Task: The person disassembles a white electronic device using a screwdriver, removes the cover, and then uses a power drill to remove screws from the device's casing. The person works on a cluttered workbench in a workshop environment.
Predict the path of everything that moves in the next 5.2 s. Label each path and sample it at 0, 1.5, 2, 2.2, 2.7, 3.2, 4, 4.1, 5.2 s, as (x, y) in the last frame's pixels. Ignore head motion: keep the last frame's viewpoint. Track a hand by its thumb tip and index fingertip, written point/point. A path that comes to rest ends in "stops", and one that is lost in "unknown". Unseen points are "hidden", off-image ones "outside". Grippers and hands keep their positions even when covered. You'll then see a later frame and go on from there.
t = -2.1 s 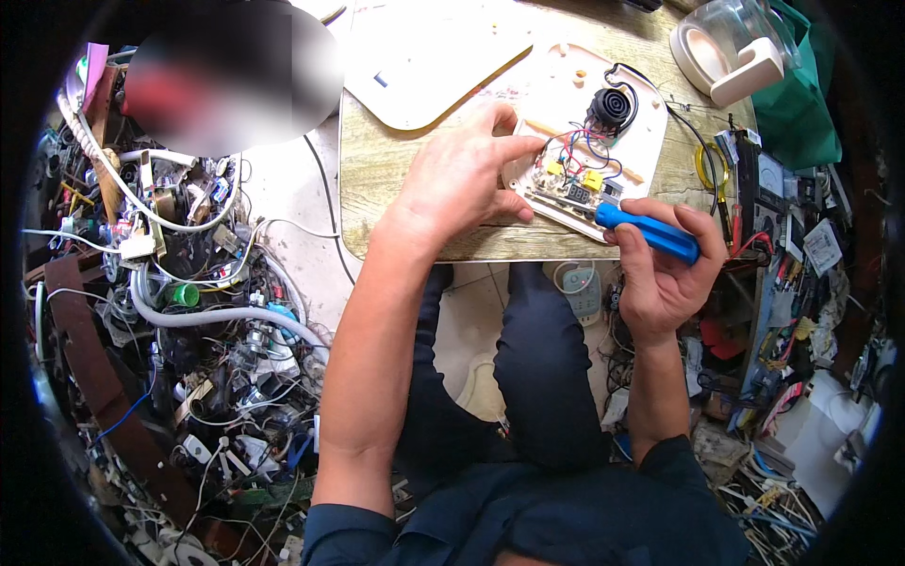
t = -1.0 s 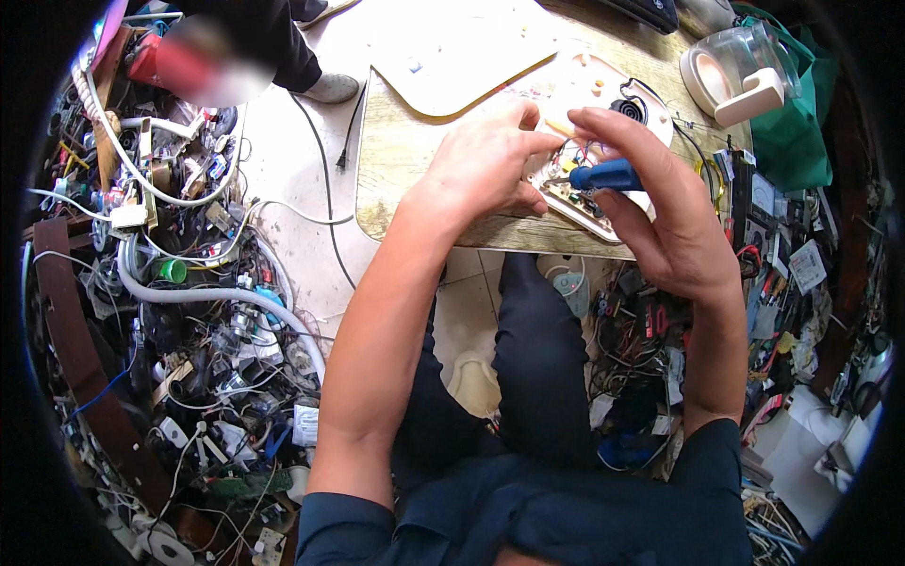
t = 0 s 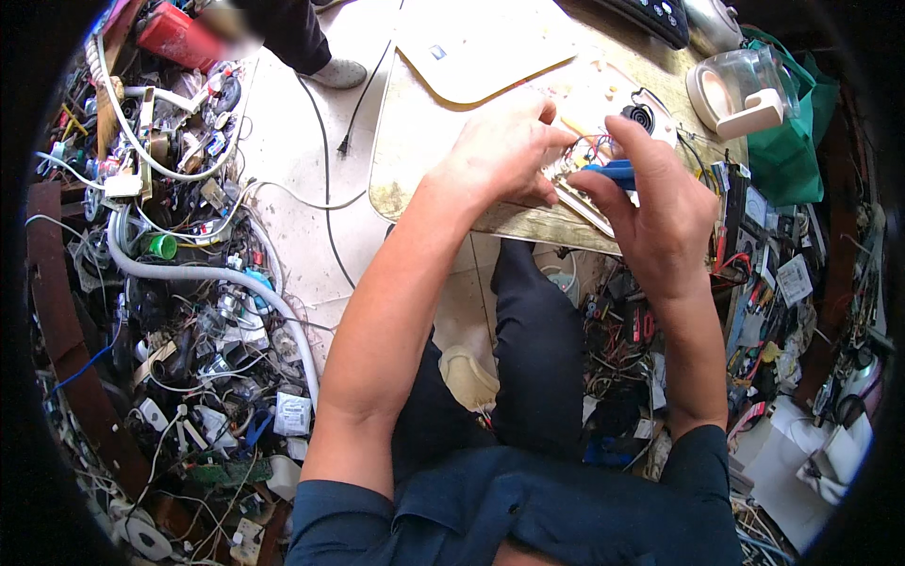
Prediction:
blue-handled screwdriver: (608, 174) (612, 153) (611, 158) (616, 151) (644, 175) (736, 231) (721, 190) stops
white device base with circuit board: (608, 141) (608, 162) (609, 164) (610, 162) (608, 140) (602, 146) (594, 144) (587, 138) (608, 125)
white device cover: (481, 38) (481, 38) (481, 38) (481, 38) (481, 38) (481, 38) (457, 35) (455, 35) (593, 116)
left hand: (545, 191)/(576, 138) (545, 196)/(572, 137) (547, 195)/(573, 136) (547, 193)/(571, 138) (533, 195)/(553, 137) (531, 192)/(547, 133) (390, 34)/(383, 31) (386, 37)/(381, 32) (574, 219)/(596, 185)
right hand: (601, 169)/(614, 112) (591, 168)/(623, 88) (592, 163)/(616, 95) (602, 155)/(620, 99) (623, 174)/(652, 150) (730, 243)/(739, 248) (616, 206)/(624, 192) (606, 208)/(611, 196) (629, 152)/(633, 140)

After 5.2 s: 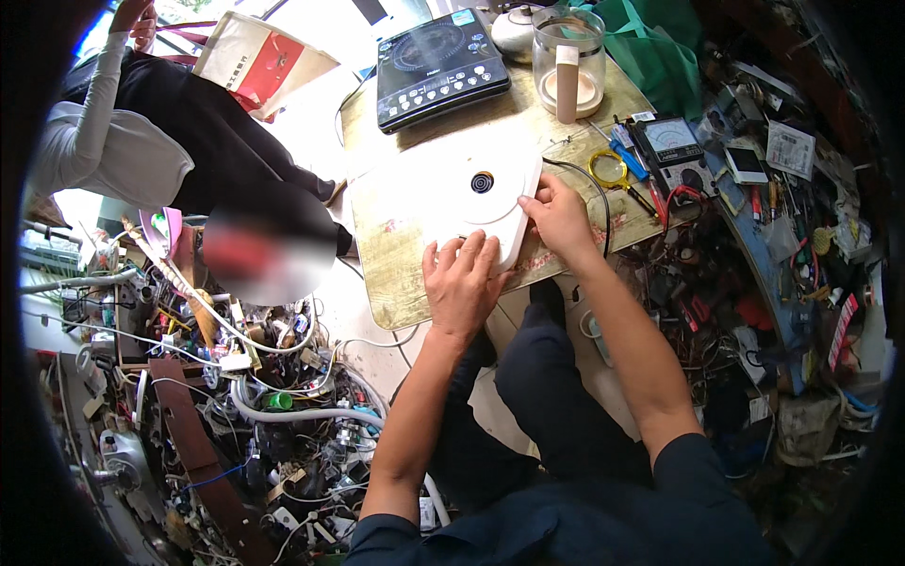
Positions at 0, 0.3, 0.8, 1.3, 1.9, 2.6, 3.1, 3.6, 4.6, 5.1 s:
white device base with circuit board: (484, 195) (482, 202) (483, 201) (481, 210) (474, 210) (480, 219) (484, 227) (476, 226) (391, 304) (395, 241)
white device cover: (478, 195) (478, 202) (481, 201) (480, 211) (473, 210) (483, 218) (489, 224) (479, 225) (383, 292) (411, 244)
left hand: (501, 271)/(492, 242) (496, 247)/(449, 210) (478, 230)/(443, 201) (473, 237)/(437, 205) (449, 235)/(429, 250) (455, 243)/(422, 234) (450, 246)/(429, 234) (437, 257)/(425, 235) (341, 362)/(327, 321) (384, 258)/(381, 245)
right hand: (518, 198)/(526, 184) (523, 201)/(539, 173) (515, 191)/(529, 164) (514, 196)/(536, 162) (506, 199)/(522, 169) (511, 204)/(524, 179) (509, 215)/(531, 183) (511, 207)/(504, 203) (458, 274)/(442, 259) (506, 218)/(498, 233)

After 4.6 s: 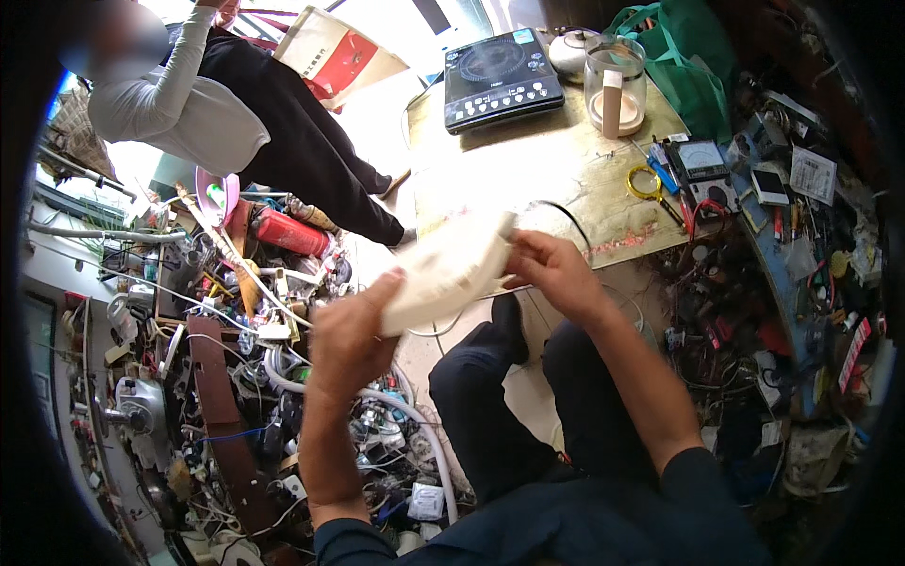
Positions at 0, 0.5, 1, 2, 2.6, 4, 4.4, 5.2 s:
white device base with circuit board: (450, 272) (454, 226) (531, 229) (534, 227) (532, 235) (520, 242) stops
white device cover: (444, 260) (467, 230) (570, 249) (571, 260) (569, 260) (518, 299) stops
black power cord: (568, 215) (568, 215) (568, 215) (481, 168) (460, 167) stops
small screw: hidden hidden hidden hidden hidden hidden (614, 157) (563, 180)
left hand: (398, 317)/(396, 275) (442, 240)/(441, 228) (544, 258)/(540, 233) (441, 213)/(432, 192) (504, 218)/(502, 232) (501, 244)/(496, 224) stops
right hand: (508, 254)/(495, 243) (551, 217)/(542, 231) (578, 217)/(576, 220) (580, 201)/(579, 203) (571, 198)/(569, 190) (596, 199)/(600, 193) (619, 156)/(616, 149) (569, 185)/(568, 179)

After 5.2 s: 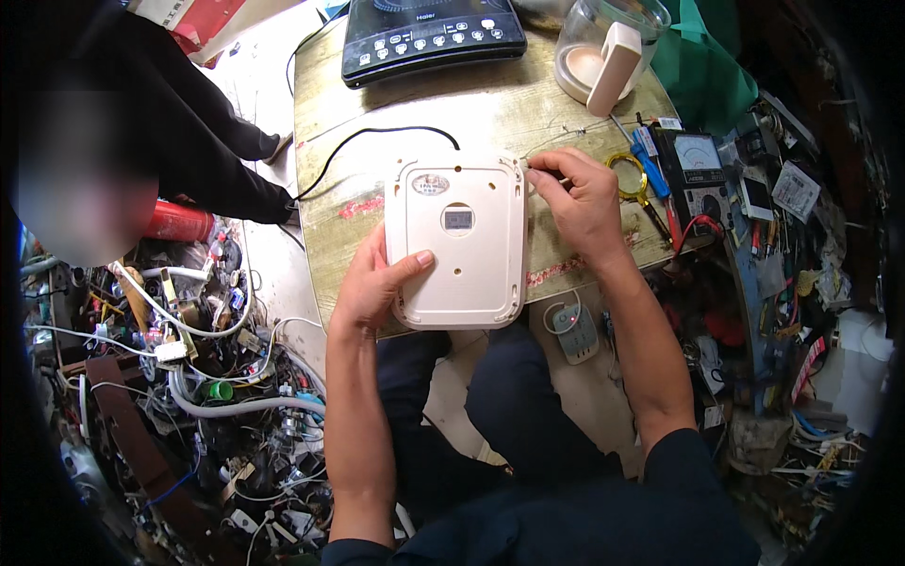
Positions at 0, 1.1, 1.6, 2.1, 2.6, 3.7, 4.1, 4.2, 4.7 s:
small screw: hidden hidden (583, 129) (581, 131) (423, 170) (423, 171) hidden hidden hidden
small screw: hidden hidden hidden hidden hidden hidden hidden (573, 135) (558, 184)
right hand: (535, 175)/(534, 166) (519, 174)/(514, 179) (590, 134)/(585, 120) (588, 136)/(591, 133) (429, 163)/(428, 162) (441, 172)/(432, 165) (561, 139)/(562, 131) (578, 146)/(580, 140) (569, 127)/(576, 127)

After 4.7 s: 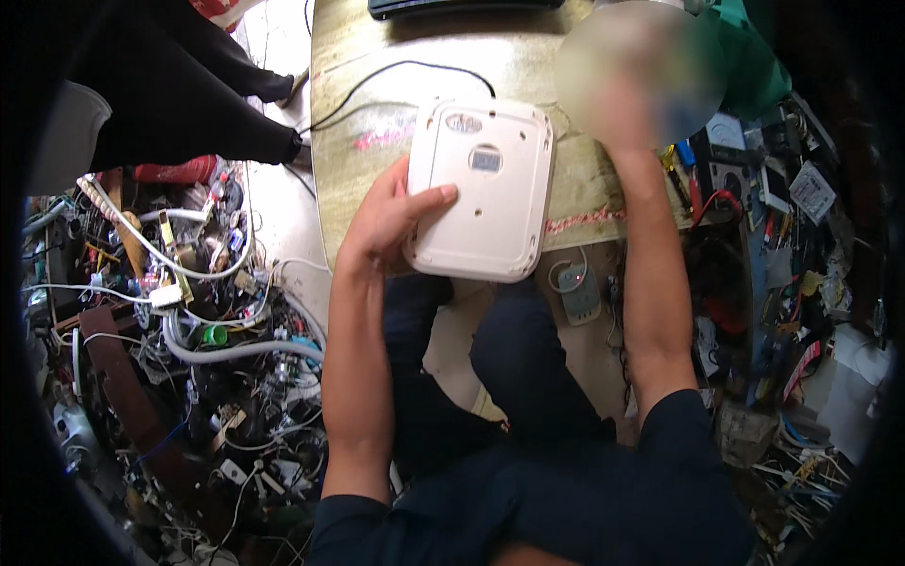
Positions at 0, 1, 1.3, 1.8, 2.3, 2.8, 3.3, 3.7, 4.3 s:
white device base with circuit board: (481, 190) (475, 180) (472, 181) (473, 181) (471, 179) (432, 161) (400, 134) (458, 172) (462, 157)
white device cover: (470, 276) (472, 263) (468, 262) (469, 263) (471, 262) (428, 231) (406, 201) (467, 232) (480, 234)
small screw: (583, 138) (529, 252) (527, 254) (530, 253) hidden hidden hidden hidden hidden
left hand: (455, 190)/(448, 157) (450, 185)/(437, 159) (450, 184)/(437, 158) (450, 183)/(436, 158) (445, 183)/(428, 160) (393, 157)/(387, 141) (373, 144)/(378, 138) (423, 166)/(412, 150) (437, 166)/(424, 145)
right hand: (598, 85)/(603, 86) (536, 254)/(538, 246) (533, 260)/(537, 253) (536, 257)/(539, 250) (565, 269)/(561, 266) (558, 273)/(556, 272) (574, 283)/(571, 281) (627, 159)/(627, 157) (607, 96)/(608, 96)

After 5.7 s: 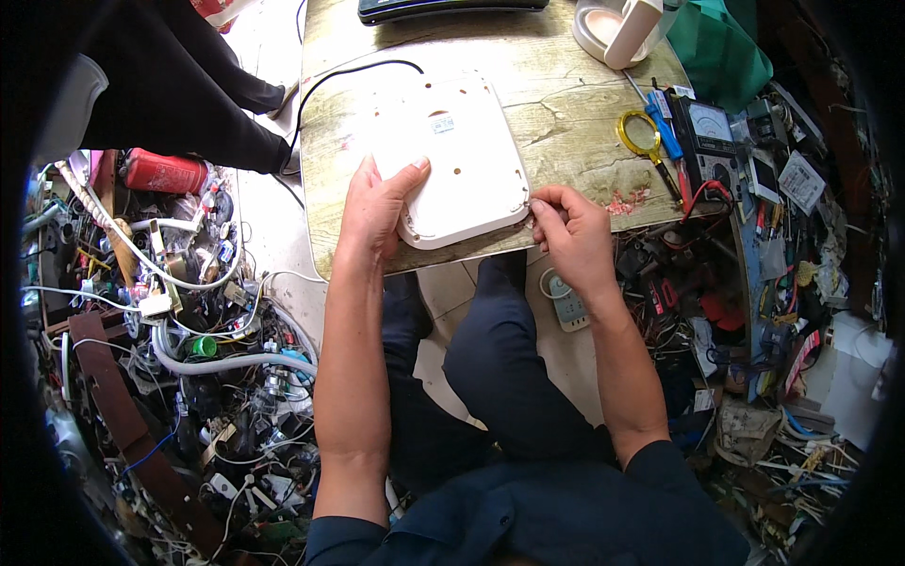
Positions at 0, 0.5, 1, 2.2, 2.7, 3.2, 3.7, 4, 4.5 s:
white device base with circuit board: (452, 157) (451, 156) (449, 155) (454, 152) (453, 154) (446, 140) (409, 130) (415, 131) (419, 135)
white device cover: (470, 233) (467, 234) (467, 234) (524, 208) (525, 206) (478, 209) (444, 191) (452, 193) (453, 202)
small screw: hidden hidden hidden (422, 234) (428, 233) (413, 236) (382, 236) (385, 239) hidden
left hand: (426, 160)/(409, 146) (424, 160)/(410, 146) (425, 161)/(409, 146) (433, 153)/(427, 139) (437, 154)/(427, 143) (422, 139)/(418, 127) (389, 136)/(389, 124) (393, 135)/(390, 121) (397, 144)/(396, 130)
right hand: (534, 205)/(531, 202) (535, 201)/(529, 201) (575, 125)/(579, 123) (435, 237)/(429, 229) (437, 241)/(434, 232) (424, 255)/(422, 241) (394, 248)/(392, 235) (399, 249)/(396, 243) (433, 249)/(430, 248)

